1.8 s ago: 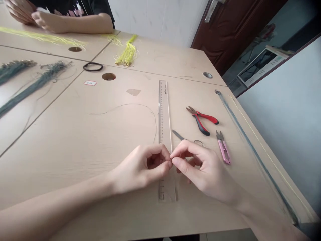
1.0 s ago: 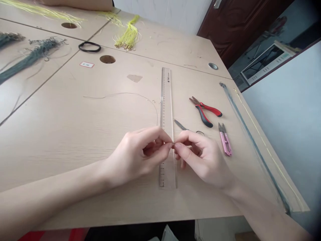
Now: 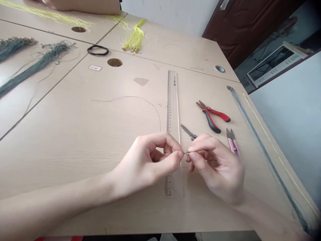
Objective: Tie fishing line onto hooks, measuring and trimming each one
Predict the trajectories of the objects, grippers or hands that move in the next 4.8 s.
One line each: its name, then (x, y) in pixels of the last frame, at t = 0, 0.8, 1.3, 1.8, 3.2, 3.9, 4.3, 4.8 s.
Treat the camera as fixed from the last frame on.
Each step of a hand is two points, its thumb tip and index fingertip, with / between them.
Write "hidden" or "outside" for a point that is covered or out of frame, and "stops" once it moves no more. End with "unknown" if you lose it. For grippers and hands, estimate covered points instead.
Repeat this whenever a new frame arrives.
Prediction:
small dark fishing hook: (186, 153) (186, 157) (188, 159) (189, 162) (191, 163) (189, 164) (190, 165) (191, 167)
thin dark fishing line: (183, 155) (184, 159) (186, 162) (187, 162) (187, 163) (187, 163) (188, 164) (189, 166)
left hand: (182, 153)/(180, 163) (179, 159)/(181, 167) (179, 162)/(182, 169) (184, 164)/(182, 171) (182, 163)/(182, 171) (182, 163)/(182, 173) (184, 163)/(186, 176) (185, 162)/(185, 175)
right hand: (191, 153)/(190, 153) (188, 155)/(187, 167) (187, 157)/(189, 170) (192, 164)/(193, 172) (192, 163)/(198, 176) (189, 168)/(194, 172) (191, 168)/(193, 171) (191, 170)/(194, 171)

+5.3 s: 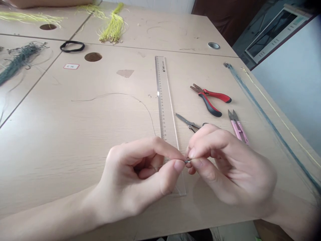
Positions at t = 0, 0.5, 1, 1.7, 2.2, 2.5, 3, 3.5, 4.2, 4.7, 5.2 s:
small dark fishing hook: (188, 161) (186, 161) (186, 161) (185, 163) (187, 168) (190, 168) (192, 166) (194, 162) (195, 165) (195, 167) (195, 168)
thin dark fishing line: (185, 161) (184, 161) (184, 161) (182, 162) (184, 167) (185, 167) (186, 167) (188, 168) (188, 170) (189, 172) (189, 173)
left hand: (179, 162)/(181, 175) (178, 160)/(179, 175) (179, 160)/(182, 173) (177, 160)/(178, 176) (177, 169)/(180, 178) (177, 168)/(180, 176) (178, 166)/(180, 177) (182, 171)/(182, 178) (179, 169)/(181, 181) (178, 172)/(181, 186) (181, 173)/(180, 186)
right hand: (191, 162)/(192, 165) (187, 165)/(188, 168) (187, 165)/(189, 168) (189, 166)/(189, 169) (190, 152)/(194, 174) (187, 158)/(199, 178) (187, 159)/(198, 177) (185, 165)/(197, 175) (188, 169)/(199, 180) (185, 171)/(198, 180) (185, 174)/(198, 181)

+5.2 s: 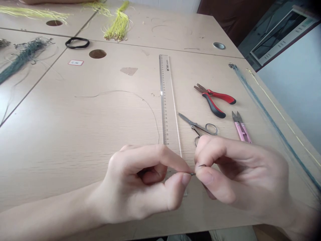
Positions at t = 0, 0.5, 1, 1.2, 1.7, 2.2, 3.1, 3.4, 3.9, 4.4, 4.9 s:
small dark fishing hook: (199, 169) (199, 168) (199, 169) (200, 169) (200, 169) (197, 167) (196, 170) (198, 173) (199, 175) (197, 174) (196, 175)
left hand: (184, 173)/(183, 187) (181, 171)/(184, 185) (183, 173)/(183, 183) (185, 173)/(186, 184) (184, 173)/(185, 184) (179, 172)/(180, 185) (179, 171)/(179, 185) (178, 175)/(178, 187) stops
right hand: (188, 175)/(201, 182) (189, 175)/(201, 184) (189, 176)/(203, 184) (189, 175)/(199, 182) (189, 176)/(202, 183) (189, 174)/(202, 185) (192, 175)/(199, 180) (193, 171)/(204, 184) (199, 160)/(203, 189) (194, 169)/(202, 187) (192, 170)/(203, 189)

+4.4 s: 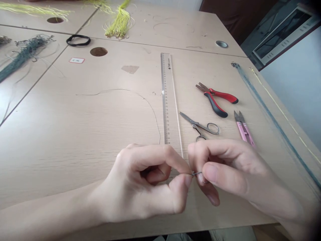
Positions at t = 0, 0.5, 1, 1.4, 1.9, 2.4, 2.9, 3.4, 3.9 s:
small dark fishing hook: (199, 173) (198, 174) (197, 174) (196, 173) (195, 173) (195, 174) (193, 174) stops
right hand: (196, 168)/(204, 186) (194, 169)/(206, 189) (193, 169)/(204, 189) (193, 171)/(207, 190) (196, 172)/(206, 190) (194, 170)/(205, 189) (194, 177)/(202, 189) (194, 170)/(201, 182) (195, 169)/(197, 183)

